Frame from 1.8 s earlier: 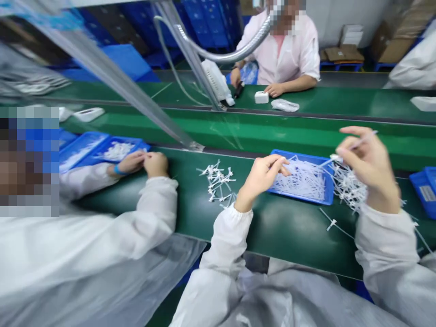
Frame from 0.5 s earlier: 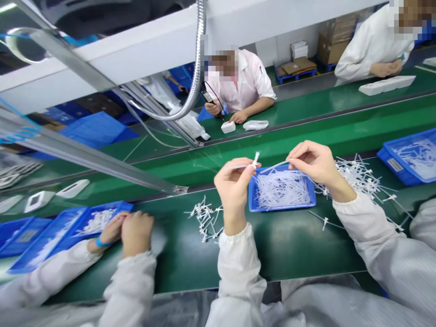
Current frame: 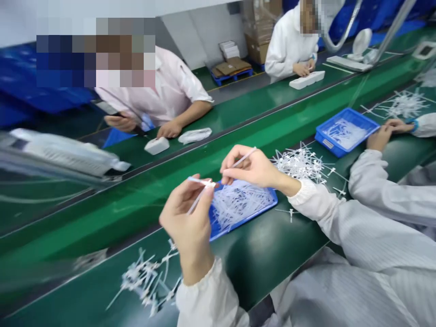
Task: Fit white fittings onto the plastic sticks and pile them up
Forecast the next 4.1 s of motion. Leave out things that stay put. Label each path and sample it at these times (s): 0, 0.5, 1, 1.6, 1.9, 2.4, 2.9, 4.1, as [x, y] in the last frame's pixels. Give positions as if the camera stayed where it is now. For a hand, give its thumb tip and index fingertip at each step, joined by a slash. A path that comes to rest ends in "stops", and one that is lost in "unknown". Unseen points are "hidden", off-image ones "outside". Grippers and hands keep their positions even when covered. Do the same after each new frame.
white fitting with short tubes: [210, 184] [216, 186] [218, 186] [214, 185] [215, 184] [235, 168] hidden hidden
translucent plastic stick: [240, 161] [237, 168] [239, 165] [234, 166] [236, 166] [247, 145] hidden hidden
left hand: [212, 185]/[201, 182] [218, 186]/[212, 187] [221, 186]/[216, 186] [220, 183]/[217, 184] [220, 185]/[218, 185] [187, 190]/[193, 184] [175, 236]/[169, 244] [220, 178]/[222, 174]
right hand: [216, 181]/[228, 168] [215, 197]/[226, 175] [216, 197]/[228, 174] [210, 188]/[229, 175] [212, 188]/[231, 173] [231, 163]/[235, 150] unknown

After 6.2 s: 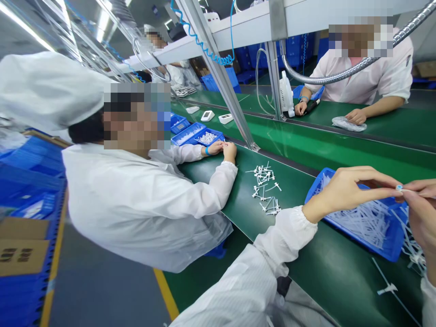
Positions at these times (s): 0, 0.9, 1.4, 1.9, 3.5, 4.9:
left hand: [402, 197]/[399, 191] [398, 201]/[394, 198] [403, 208]/[397, 198] [403, 202]/[396, 197] [280, 190]/[282, 189] [402, 197]/[393, 192]

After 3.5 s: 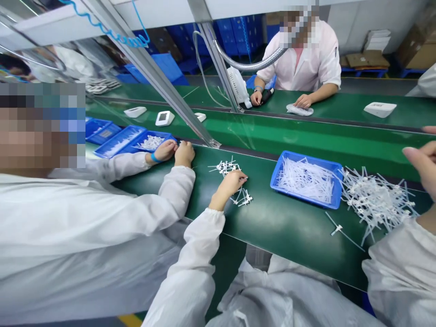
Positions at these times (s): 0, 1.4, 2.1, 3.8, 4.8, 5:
translucent plastic stick: hidden [331, 159] [353, 156] hidden hidden hidden
white fitting with short tubes: hidden hidden hidden hidden [303, 155] [313, 161]
left hand: [247, 180]/[250, 178] [326, 157]/[323, 156] [327, 159]/[325, 156] [245, 185]/[247, 182] [295, 160]/[292, 161] [305, 163]/[303, 165]

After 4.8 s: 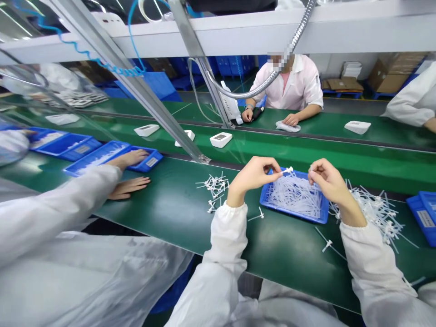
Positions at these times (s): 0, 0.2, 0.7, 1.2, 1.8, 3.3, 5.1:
white fitting with short tubes: [289, 171] [299, 176] [298, 172] [302, 174] [305, 172] [304, 175] hidden
translucent plastic stick: [311, 169] [312, 167] [305, 177] [332, 163] [328, 170] [327, 174] hidden
white fitting with short tubes: [261, 215] [261, 215] hidden hidden hidden hidden [277, 227]
left hand: [282, 175]/[279, 176] [291, 179]/[290, 180] [300, 170]/[298, 168] [305, 171]/[301, 170] [308, 174]/[306, 171] [307, 178]/[303, 175] [275, 224]/[273, 226]
right hand: [308, 174]/[311, 174] [308, 173]/[309, 170] [298, 177]/[301, 176] [319, 164]/[317, 164] [306, 172]/[313, 171] [305, 174]/[314, 177] [305, 194]/[303, 197]

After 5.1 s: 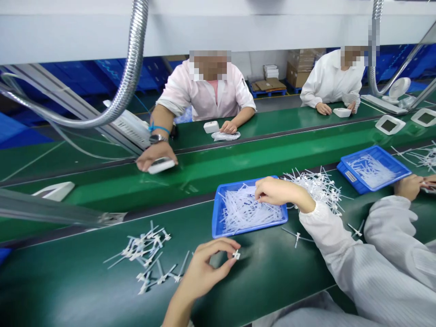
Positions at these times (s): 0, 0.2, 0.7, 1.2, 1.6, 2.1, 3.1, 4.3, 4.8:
white fitting with short tubes: [236, 255] [239, 217] [249, 188] [252, 182] [253, 181] [252, 182] [249, 187] hidden hidden
translucent plastic stick: hidden [252, 169] [260, 172] [274, 169] [273, 170] [272, 171] [268, 175] hidden hidden
white fitting with short tubes: [178, 277] [178, 277] [178, 277] [178, 277] [178, 277] [178, 277] [178, 277] [178, 277] [184, 265]
left hand: [234, 252]/[234, 255] [243, 219]/[239, 220] [256, 190]/[245, 185] [253, 182]/[253, 181] [254, 182]/[252, 182] [253, 183]/[251, 182] [252, 188]/[251, 188] [240, 238]/[242, 237] [199, 256]/[197, 257]
right hand: [259, 199]/[257, 203] [254, 188]/[257, 186] [249, 193]/[254, 187] [252, 178]/[263, 174] [251, 181]/[262, 175] [250, 182]/[262, 176] [249, 188]/[261, 181] [301, 168]/[303, 142] [256, 206]/[256, 201]

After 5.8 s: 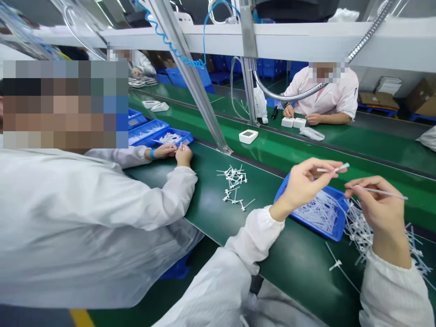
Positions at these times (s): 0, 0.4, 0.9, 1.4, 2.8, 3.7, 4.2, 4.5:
white fitting with short tubes: [342, 169] [343, 185] [344, 184] [345, 185] [350, 183] [346, 182] [346, 183] hidden
translucent plastic stick: [379, 192] [370, 191] [367, 191] [365, 194] [369, 190] [367, 194] [379, 185] hidden
left hand: [341, 175]/[335, 173] [344, 188]/[341, 182] [340, 188]/[340, 186] [339, 189]/[338, 188] [338, 187]/[335, 184] [340, 186]/[319, 183] [342, 192]/[335, 191] [279, 195]/[284, 191]
right hand: [350, 186]/[357, 188] [341, 186]/[349, 187] [342, 185]/[351, 188] [340, 187]/[349, 192] [342, 187]/[350, 187] [339, 185]/[345, 187] [346, 181]/[355, 180] unknown

